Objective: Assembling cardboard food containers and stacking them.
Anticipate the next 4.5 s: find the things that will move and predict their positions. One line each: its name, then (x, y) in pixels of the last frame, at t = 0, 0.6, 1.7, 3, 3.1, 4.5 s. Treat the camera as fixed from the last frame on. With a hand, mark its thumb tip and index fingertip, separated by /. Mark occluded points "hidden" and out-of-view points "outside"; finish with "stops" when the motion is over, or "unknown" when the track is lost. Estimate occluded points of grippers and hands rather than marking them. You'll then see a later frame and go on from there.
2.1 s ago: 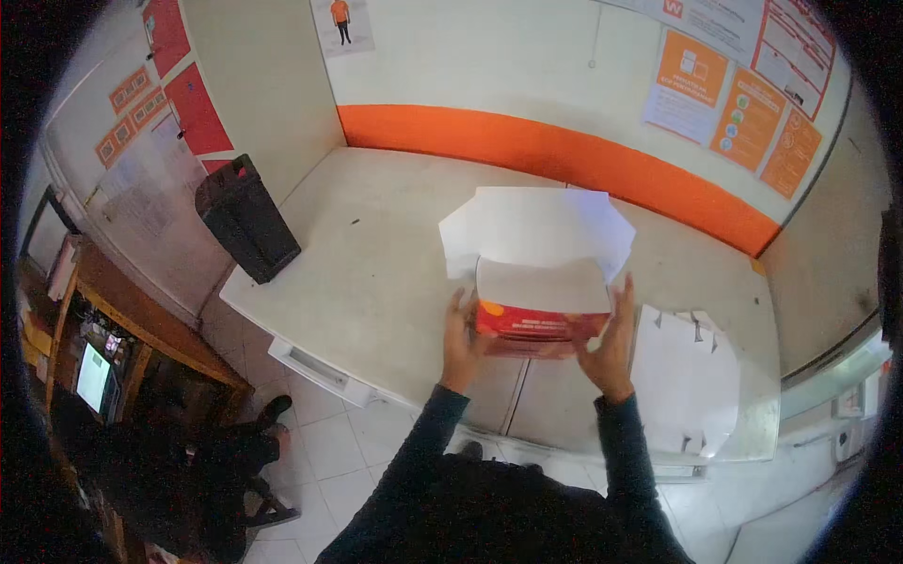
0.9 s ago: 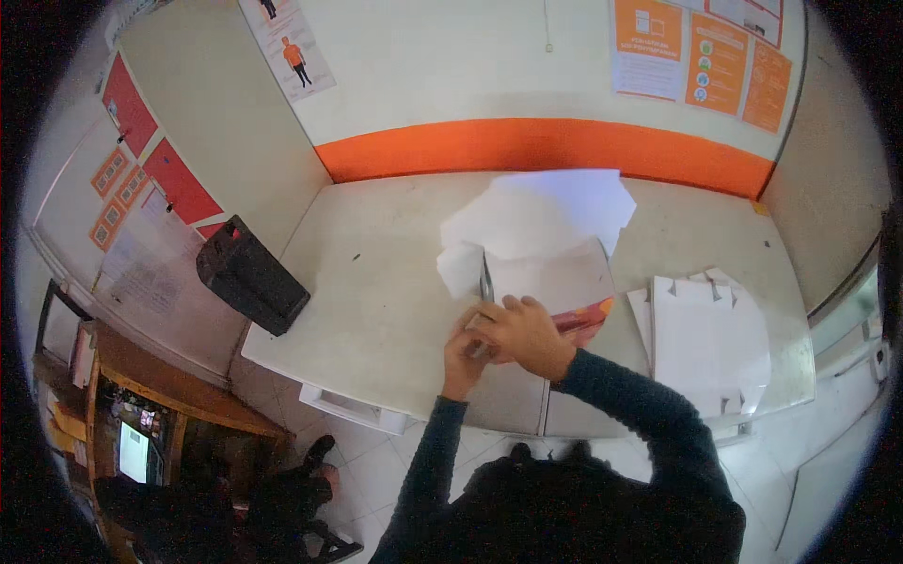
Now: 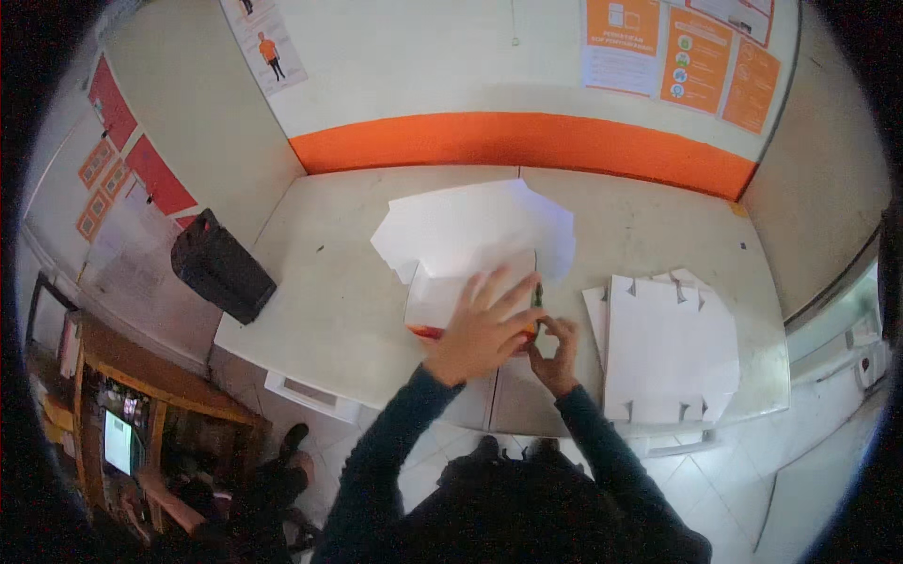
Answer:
stack of nested cardboard food boxes: (497, 340) (497, 340) (475, 342) (493, 329) stops
red and green cardboard food box: (669, 348) (669, 348) (669, 348) (676, 343) (679, 341) outside
left hand: (517, 332)/(524, 313) (470, 330)/(476, 307) (433, 255)/(438, 260) (607, 395)/(609, 384) (613, 387)/(613, 377) outside
right hand: (530, 343)/(543, 320) (524, 344)/(524, 320) (538, 287)/(527, 290) (667, 372)/(662, 374) (670, 365)/(664, 367) outside

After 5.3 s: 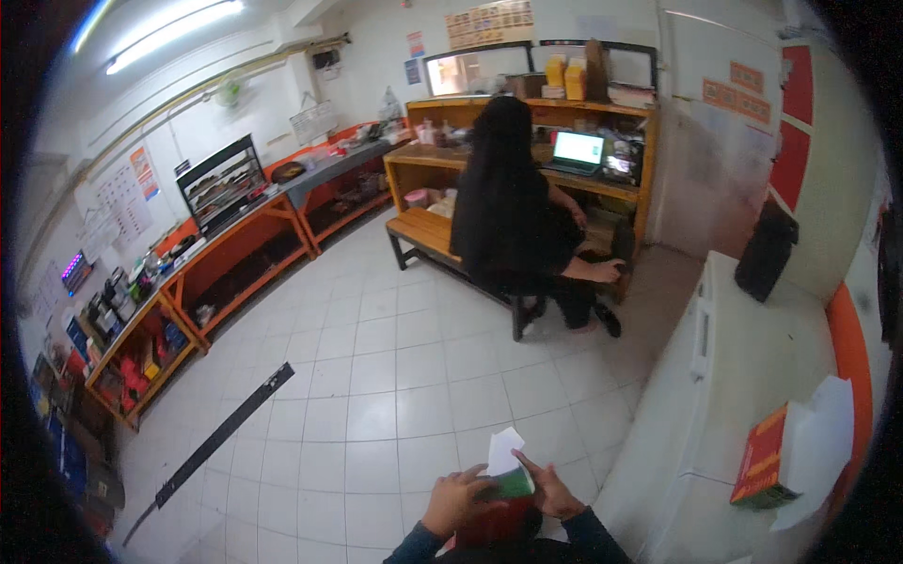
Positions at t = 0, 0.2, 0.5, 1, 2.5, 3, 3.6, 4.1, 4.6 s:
red and green cardboard food box: (502, 486) (499, 489) (507, 462) (504, 451) (578, 426) (544, 406) (568, 410) (534, 393) (570, 380)
left hand: (503, 499)/(493, 485) (513, 507)/(503, 486) (521, 499)/(516, 471) (507, 493)/(501, 467) (505, 479)/(493, 436) (499, 462)/(495, 435) (520, 453)/(516, 430) (492, 443)/(489, 415) (528, 435)/(528, 426)
right hand: (544, 458)/(514, 452) (528, 472)/(514, 463) (533, 461)/(537, 454) (513, 519)/(513, 458) (553, 415)/(531, 408) (544, 411)/(516, 405) (557, 416)/(536, 409) (518, 454)/(516, 439) (550, 441)/(562, 429)

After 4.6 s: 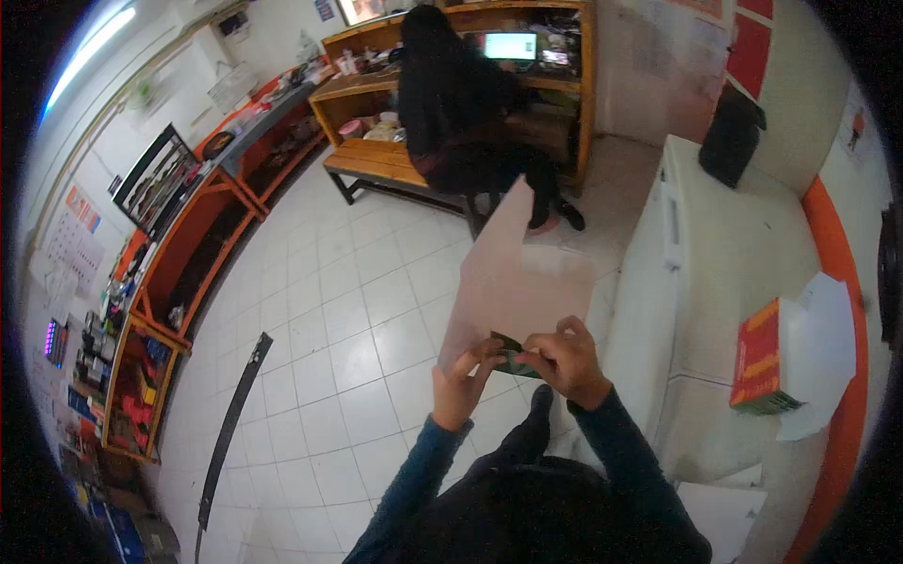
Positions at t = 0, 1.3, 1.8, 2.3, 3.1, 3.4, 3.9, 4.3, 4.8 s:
red and green cardboard food box: (514, 293) (812, 340) (811, 346) (810, 353) (816, 345) (811, 348) (802, 356) (807, 350) (797, 366)
left hand: (492, 357)/(489, 347) (789, 302)/(795, 308) (765, 334)/(781, 319) (757, 335)/(775, 327) (783, 358)/(798, 356) (777, 398)/(788, 402) (754, 326)/(763, 334) (775, 322)/(782, 320) (808, 322)/(801, 337)
right hand: (515, 363)/(526, 347) (777, 388)/(797, 414) (773, 344)/(796, 334) (762, 321)/(775, 313) (755, 410)/(769, 425) (752, 405)/(769, 419) (748, 409)/(770, 406) (768, 407)/(780, 428) (800, 420)/(796, 416)

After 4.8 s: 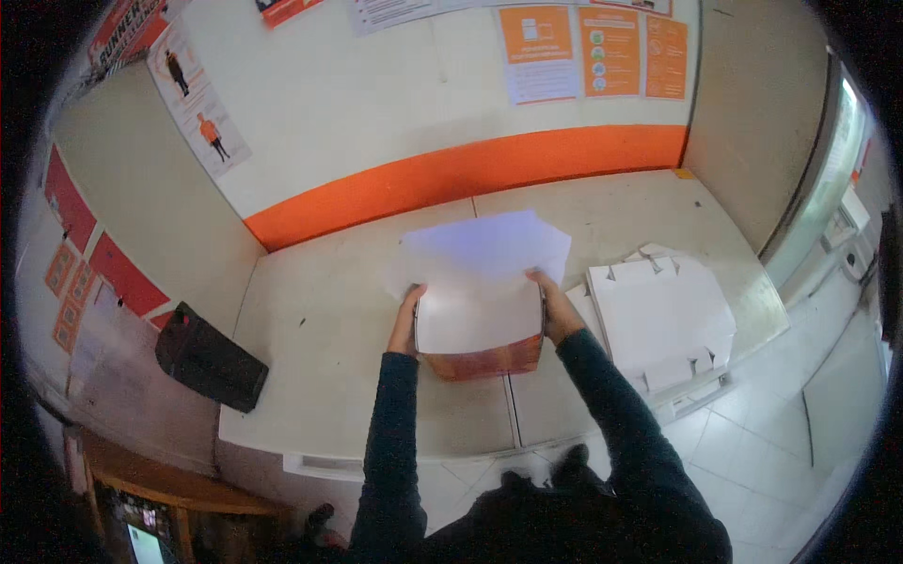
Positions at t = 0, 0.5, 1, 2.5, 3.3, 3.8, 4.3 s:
red and green cardboard food box: (660, 320) (660, 320) (663, 319) (712, 289) (605, 524) (555, 527) outside
left hand: (423, 284)/(435, 286) (408, 300)/(423, 298) (616, 400)/(619, 377) (690, 333)/(697, 326) (601, 556)/outside (592, 562)/(576, 560) outside
right hand: (532, 272)/(520, 271) (547, 304)/(546, 298) (649, 392)/(642, 372) (714, 312)/(719, 307) (610, 508)/(577, 506) (558, 541)/(541, 534) (578, 549)/(538, 549)

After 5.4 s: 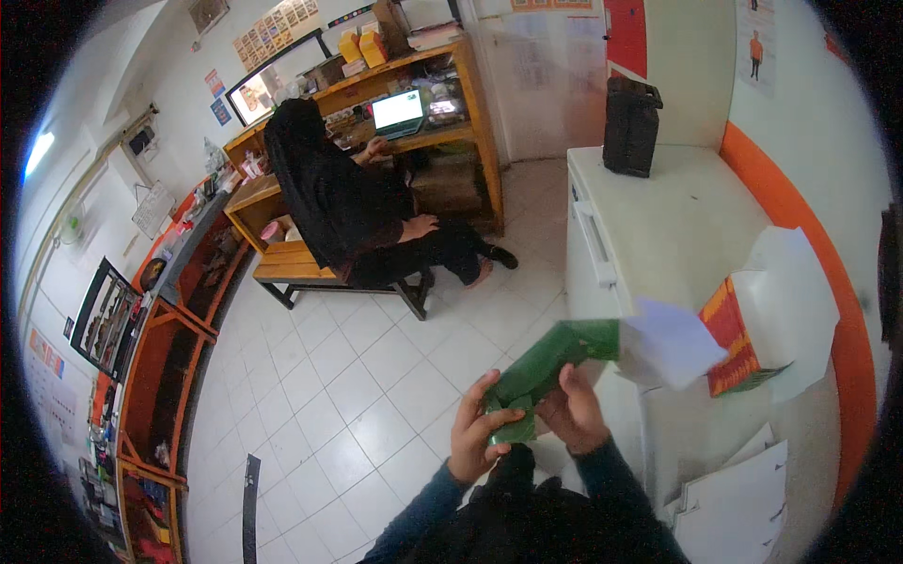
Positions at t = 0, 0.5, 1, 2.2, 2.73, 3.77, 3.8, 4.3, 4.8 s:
red and green cardboard food box: (590, 358) (552, 341) (545, 340) (622, 277) (784, 308) stops
left hand: (514, 453)/(512, 405) (531, 410)/(526, 382) (525, 409)/(509, 363) (604, 406)/(587, 353) (747, 270)/(757, 260) (720, 320)/(732, 303) (720, 321)/(731, 303) (715, 325)/(724, 307) (716, 321)/(723, 293)
right hand: (560, 368)/(544, 359) (556, 355)/(534, 344) (523, 380)/(519, 363) (577, 405)/(587, 388) (765, 366)/(807, 368) (730, 307)/(737, 292) (730, 306)/(737, 291) (725, 313)/(732, 297) (711, 326)/(723, 295)

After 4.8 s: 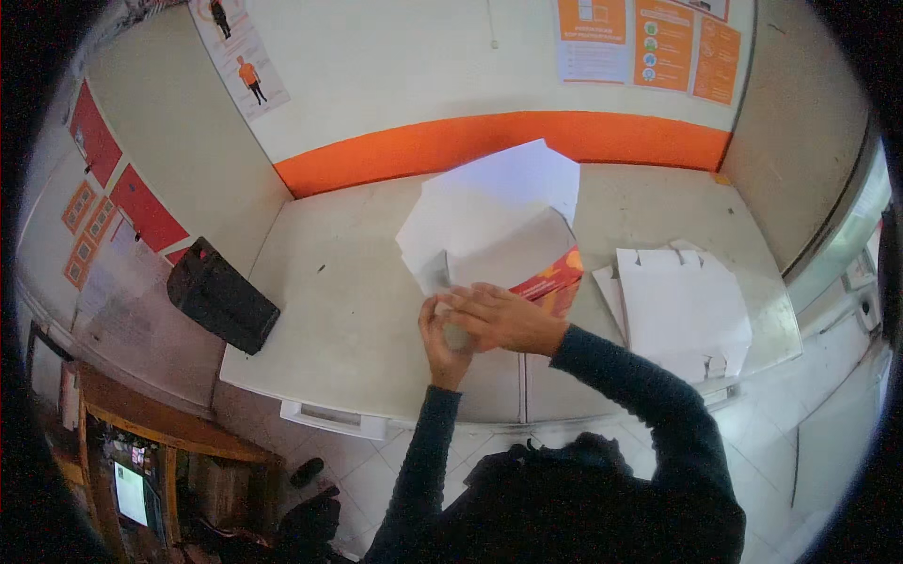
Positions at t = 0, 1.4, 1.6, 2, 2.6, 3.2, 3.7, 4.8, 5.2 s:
stack of nested cardboard food boxes: (556, 302) (556, 302) (556, 302) (556, 302) (517, 313) (504, 315) stops
red and green cardboard food box: (681, 310) (681, 310) (681, 310) (681, 310) (681, 310) (684, 310) (690, 303) (703, 368) outside
left hand: (478, 328)/(451, 309) (470, 325)/(470, 308) (468, 322)/(468, 314) (442, 277)/(441, 266) (437, 268)/(443, 247) (637, 388)/(641, 365) (634, 326)/(633, 329) (673, 453)/(676, 449) outside
right hand: (483, 339)/(459, 319) (565, 293)/(557, 278) (563, 297)/(561, 287) (563, 256)/(558, 245) (553, 240)/(541, 231) (676, 389)/(666, 363) (689, 362)/(678, 347) (703, 413)/(709, 419) (669, 561)/(687, 560)

